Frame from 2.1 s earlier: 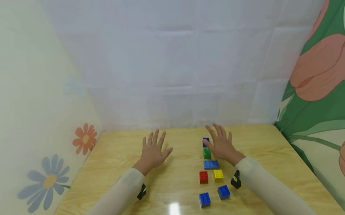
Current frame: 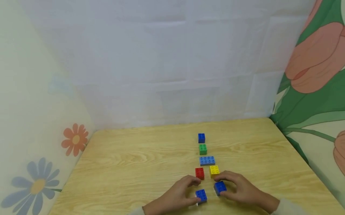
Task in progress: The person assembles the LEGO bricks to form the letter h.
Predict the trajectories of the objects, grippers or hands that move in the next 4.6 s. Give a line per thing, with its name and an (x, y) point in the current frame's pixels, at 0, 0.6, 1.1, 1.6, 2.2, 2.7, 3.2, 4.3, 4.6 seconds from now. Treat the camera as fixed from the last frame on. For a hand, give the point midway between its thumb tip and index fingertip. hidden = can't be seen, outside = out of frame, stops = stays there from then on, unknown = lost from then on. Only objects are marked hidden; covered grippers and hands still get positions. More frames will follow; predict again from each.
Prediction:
dark blue square LEGO brick: (220, 188) (220, 188) (220, 188) (217, 189) (209, 185) (206, 182) stops
right hand: (205, 184) (205, 185) (205, 185) (202, 186) (195, 182) (193, 178) stops

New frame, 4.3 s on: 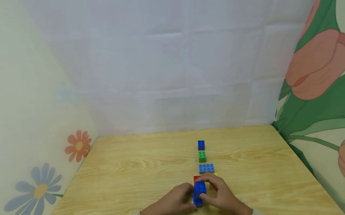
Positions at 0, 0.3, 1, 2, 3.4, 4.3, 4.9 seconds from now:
right hand: (187, 184) (187, 186) (187, 187) (185, 189) stops

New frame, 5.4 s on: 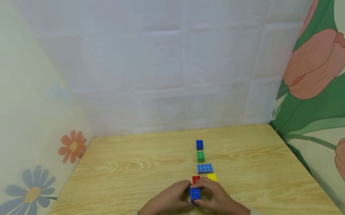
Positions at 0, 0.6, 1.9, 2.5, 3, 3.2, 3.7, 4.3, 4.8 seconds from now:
right hand: (182, 191) (182, 191) (182, 191) (182, 192) (182, 191) (182, 191) (182, 193) (183, 191) (189, 184)

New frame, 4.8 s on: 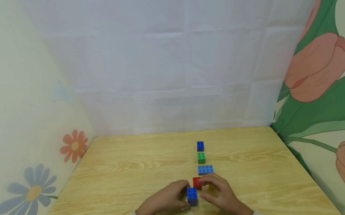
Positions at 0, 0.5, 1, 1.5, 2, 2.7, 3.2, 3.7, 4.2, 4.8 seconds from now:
dark blue square LEGO brick: (192, 202) (192, 202) (185, 194) (177, 188) (170, 184) (166, 182) (162, 180) stops
dark blue square LEGO brick: (192, 193) (191, 193) (184, 186) (176, 179) (169, 176) (164, 174) (160, 172) stops
left hand: (180, 197) (180, 196) (174, 190) (166, 183) (159, 180) (154, 178) (150, 175) (150, 175) (152, 168) (157, 157)
right hand: (189, 185) (196, 176) (199, 176) stops

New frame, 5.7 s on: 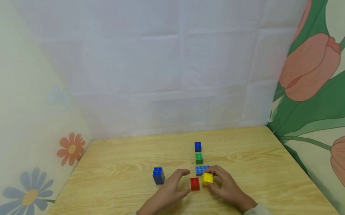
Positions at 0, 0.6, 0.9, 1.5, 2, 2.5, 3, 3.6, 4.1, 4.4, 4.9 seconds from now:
yellow square LEGO brick: (208, 179) (206, 178) (204, 178) (201, 178) (199, 180) (199, 180) stops
right hand: (193, 176) (194, 174) (194, 174) (191, 175) (189, 177) (189, 178) (188, 178) (187, 178) stops

